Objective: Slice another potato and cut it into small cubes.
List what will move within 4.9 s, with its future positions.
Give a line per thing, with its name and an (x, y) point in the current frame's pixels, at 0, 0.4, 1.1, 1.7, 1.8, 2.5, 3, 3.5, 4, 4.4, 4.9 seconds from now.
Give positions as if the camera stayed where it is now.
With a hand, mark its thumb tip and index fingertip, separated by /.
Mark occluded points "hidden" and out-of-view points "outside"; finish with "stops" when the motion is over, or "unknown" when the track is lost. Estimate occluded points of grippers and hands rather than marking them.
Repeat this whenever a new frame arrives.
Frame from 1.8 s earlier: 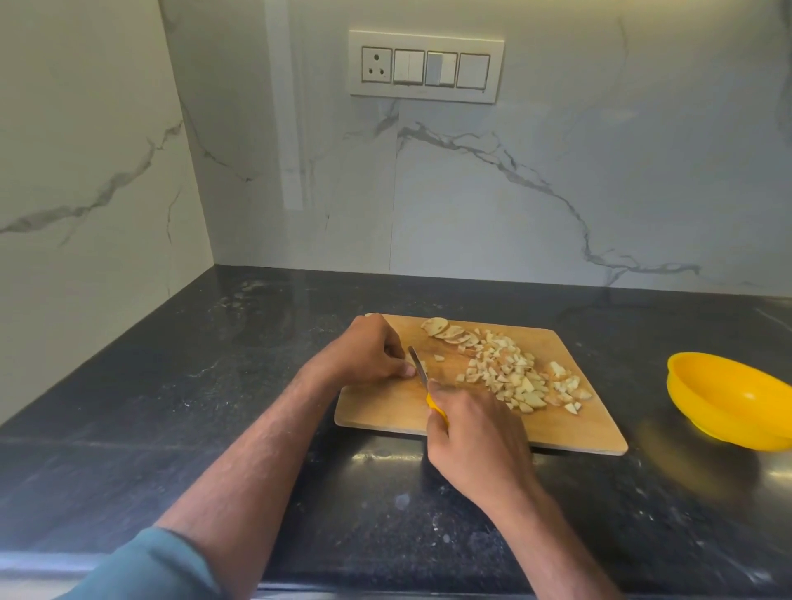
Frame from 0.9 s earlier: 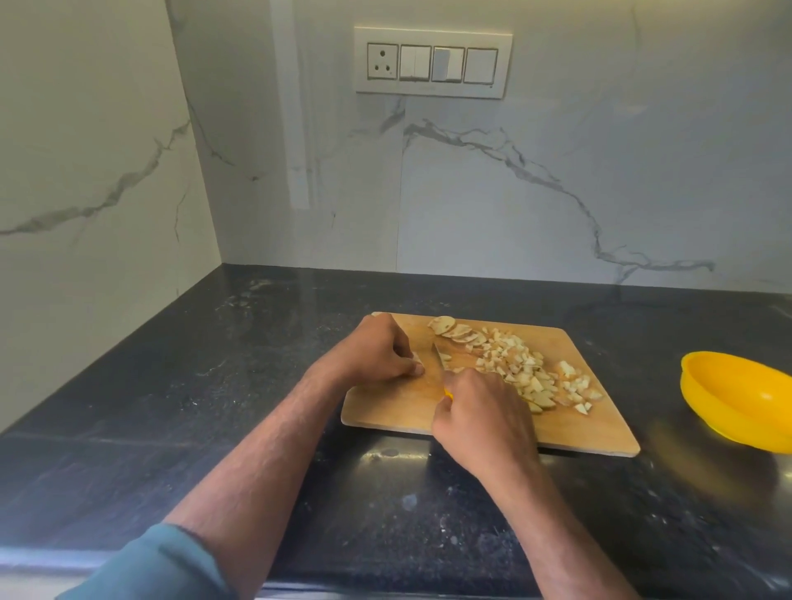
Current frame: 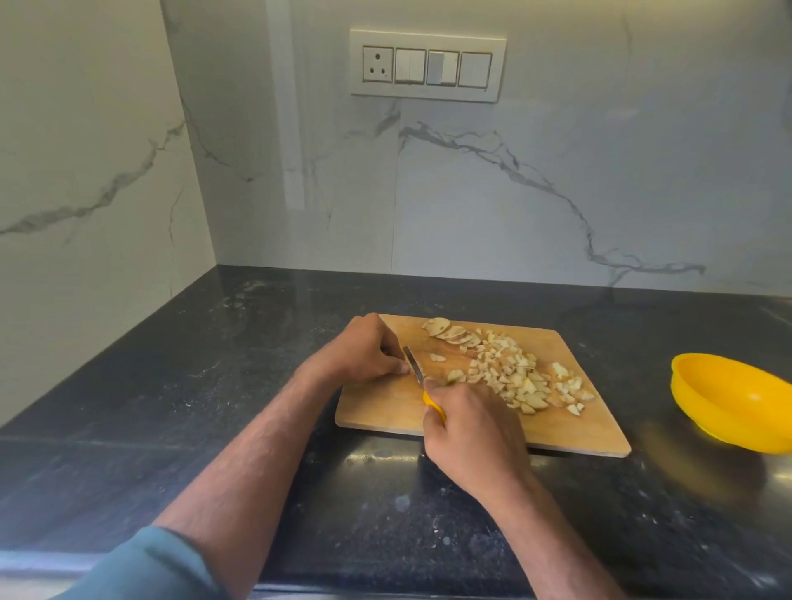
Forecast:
yellow-handled knife: (422, 385) (421, 378) (436, 381) (432, 380) (450, 382) (449, 383) (466, 374) (508, 342) (507, 346) (503, 346) (483, 345)
partly diced potato slice: (406, 364) (408, 366) (408, 365) (431, 358) (456, 359) hidden hidden hidden hidden hidden hidden
round potato slice: (436, 325) (436, 325) (436, 325) (436, 325) (436, 325) (436, 325) (436, 325) hidden hidden hidden (406, 330)
left hand: (406, 367)/(403, 362) (404, 365)/(404, 363) (408, 365)/(406, 358) (392, 348)/(400, 349) (397, 349)/(403, 348) (412, 356)/(415, 356) (414, 355)/(418, 354) (449, 324)/(456, 320) (462, 330)/(472, 330) (463, 324)/(471, 319) (431, 347)/(428, 340)
right hand: (429, 388)/(421, 355) (424, 389)/(417, 363) (442, 396)/(432, 366) (437, 389)/(428, 367) (456, 392)/(451, 392) (446, 399)/(461, 421) (462, 384)/(473, 405) (497, 352)/(506, 355) (498, 353)/(505, 347) (491, 354)/(498, 356) (483, 361)/(479, 331)

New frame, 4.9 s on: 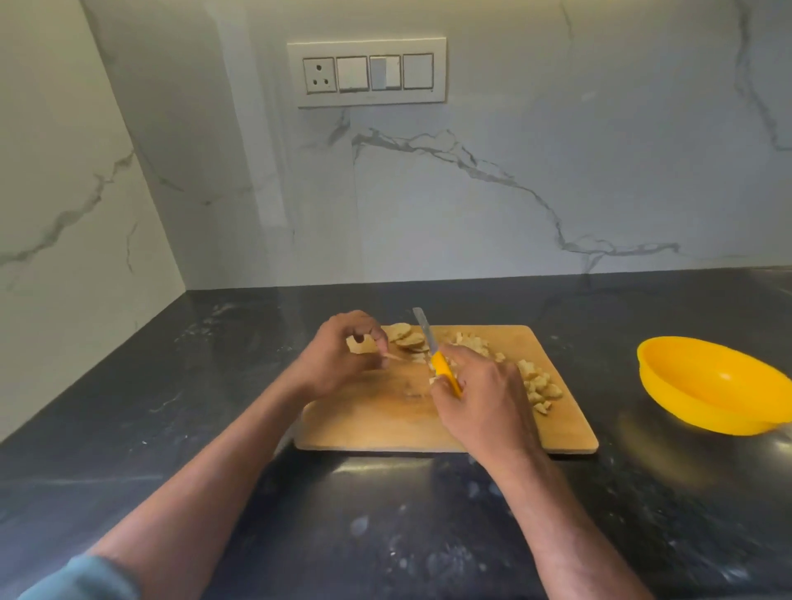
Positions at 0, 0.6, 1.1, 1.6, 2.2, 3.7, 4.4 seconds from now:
yellow-handled knife: (436, 353) (396, 397) (393, 390) (378, 401) (410, 417) (403, 403) (362, 399)
round potato slice: (363, 344) (371, 389) (370, 383) (363, 376) (367, 379) stops
left hand: (391, 358)/(386, 351) (381, 395)/(370, 378) (374, 386)/(373, 348) (374, 380)/(385, 370) (377, 384)/(384, 369) (363, 392)/(361, 357) (357, 392)/(354, 367)
right hand: (436, 370)/(432, 338) (395, 416)/(382, 369) (390, 408)/(379, 375) (379, 410)/(368, 389) (427, 440)/(406, 410) (413, 422)/(394, 396) (371, 406)/(360, 382)

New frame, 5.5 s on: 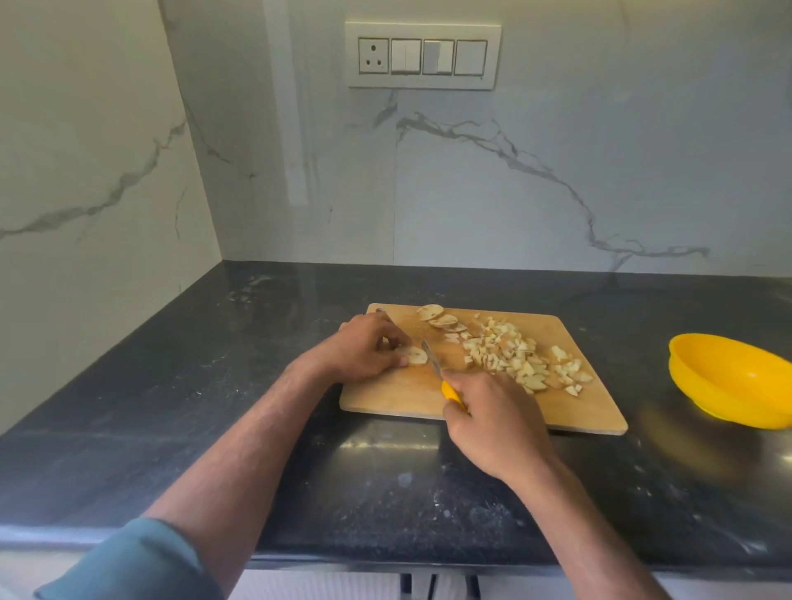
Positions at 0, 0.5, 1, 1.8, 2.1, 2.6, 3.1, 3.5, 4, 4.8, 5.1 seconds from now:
yellow-handled knife: (442, 376) (445, 374) (451, 372) (440, 369) (442, 359) (427, 363) (446, 374) (422, 362) (428, 376) (412, 363) (415, 367)
right hand: (448, 390)/(435, 353) (449, 387)/(438, 351) (452, 387)/(445, 357) (449, 387)/(433, 370) (444, 372)/(434, 344) (440, 380)/(428, 378) (454, 390)/(441, 354) (429, 372)/(420, 358) (439, 395)/(423, 382) (421, 370)/(412, 354) (424, 379)/(416, 366)

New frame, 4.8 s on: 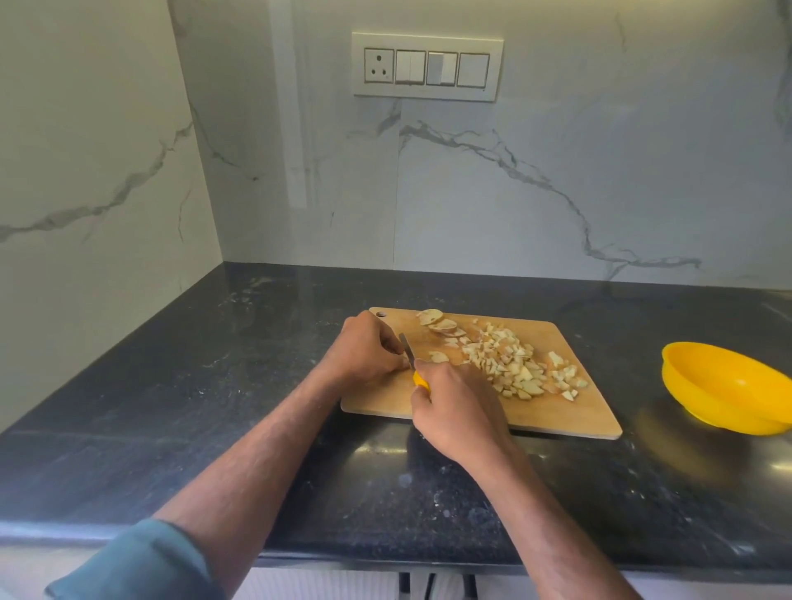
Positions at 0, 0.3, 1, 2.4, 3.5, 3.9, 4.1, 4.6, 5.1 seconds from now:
yellow-handled knife: (413, 366) (416, 371) (420, 377) (488, 344) (490, 346) (462, 364) (459, 367) (438, 363) (430, 363)
oval potato slice: (442, 325) (442, 325) (442, 325) (442, 325) (433, 327) (417, 355) (419, 362) (420, 357) (416, 354)
left hand: (404, 358)/(404, 353) (407, 361)/(405, 356) (390, 341)/(397, 342) (425, 339)/(425, 334) (423, 304)/(427, 309) (413, 338)/(410, 344) (418, 374)/(416, 346) (421, 367)/(422, 326) (422, 359)/(423, 328)
right hand: (422, 374)/(413, 358) (425, 382)/(416, 369) (428, 393)/(415, 361) (481, 358)/(485, 323) (488, 362)/(491, 327) (464, 380)/(454, 353) (459, 380)/(453, 345) (438, 376)/(431, 348) (432, 374)/(423, 354)

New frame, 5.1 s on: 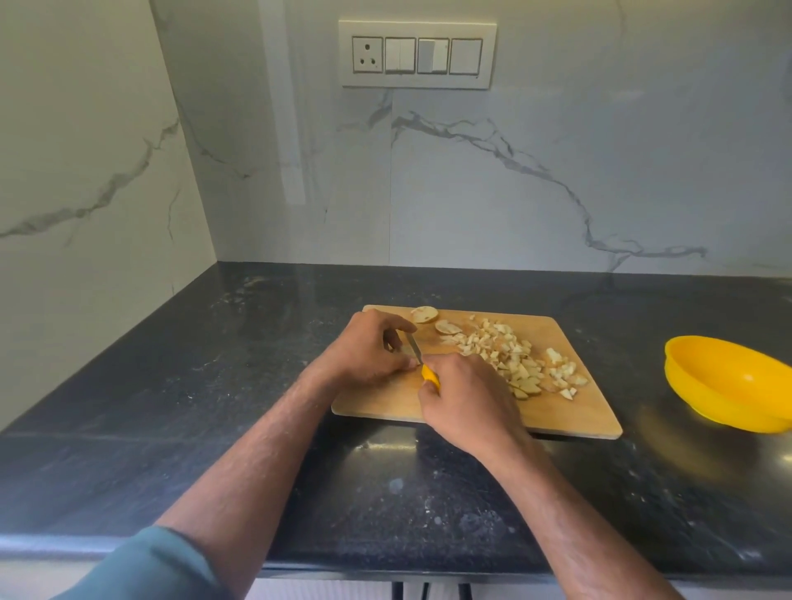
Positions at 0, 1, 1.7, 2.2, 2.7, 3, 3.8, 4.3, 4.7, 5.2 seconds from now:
yellow-handled knife: (422, 362) (426, 374) (427, 358) (413, 362) (445, 378) (421, 358) (419, 385) (425, 354) (409, 356) (407, 359)
left hand: (415, 358)/(416, 325) (413, 357)/(420, 334) (410, 364)/(405, 326) (413, 359)/(414, 332) (409, 362)/(409, 332) (403, 365)/(401, 329) (402, 361)/(404, 337) (402, 365)/(393, 339) stops
right hand: (424, 374)/(416, 353) (435, 391)/(427, 382) (433, 375)/(422, 355) (418, 370)/(412, 346) (459, 404)/(446, 380) (429, 374)/(419, 376) (432, 402)/(417, 372) (439, 363)/(446, 380) (420, 361)/(428, 368) (413, 370)/(416, 374)

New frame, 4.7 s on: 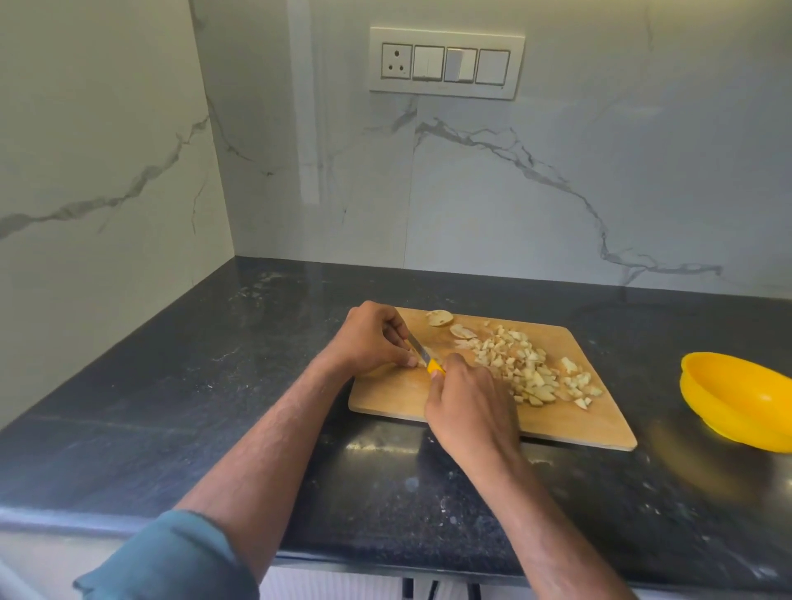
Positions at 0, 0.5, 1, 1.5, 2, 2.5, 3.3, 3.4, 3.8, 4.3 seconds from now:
yellow-handled knife: (427, 358) (426, 361) (447, 388) (468, 358) (472, 370) (467, 372) (456, 369) (452, 368) (446, 357) (438, 355)
oval potato slice: (415, 354) (425, 354) (431, 357) (430, 357) (438, 359) (433, 355) (437, 355) (435, 354) (430, 352) (429, 354)
left hand: (412, 366)/(405, 341) (412, 367)/(408, 345) (418, 361)/(423, 344) (428, 363)/(431, 339) (443, 355)/(429, 342) (420, 360)/(425, 337) (439, 362)/(429, 351) (437, 362)/(427, 350) stops
right hand: (439, 363)/(445, 370) (431, 371)/(433, 376) (471, 402)/(471, 425) (486, 370)/(486, 368) (486, 380)/(491, 388) (470, 385)/(475, 396) (454, 393)/(460, 397) (451, 391)/(457, 393) (448, 369)/(454, 381) (442, 365)/(447, 377)

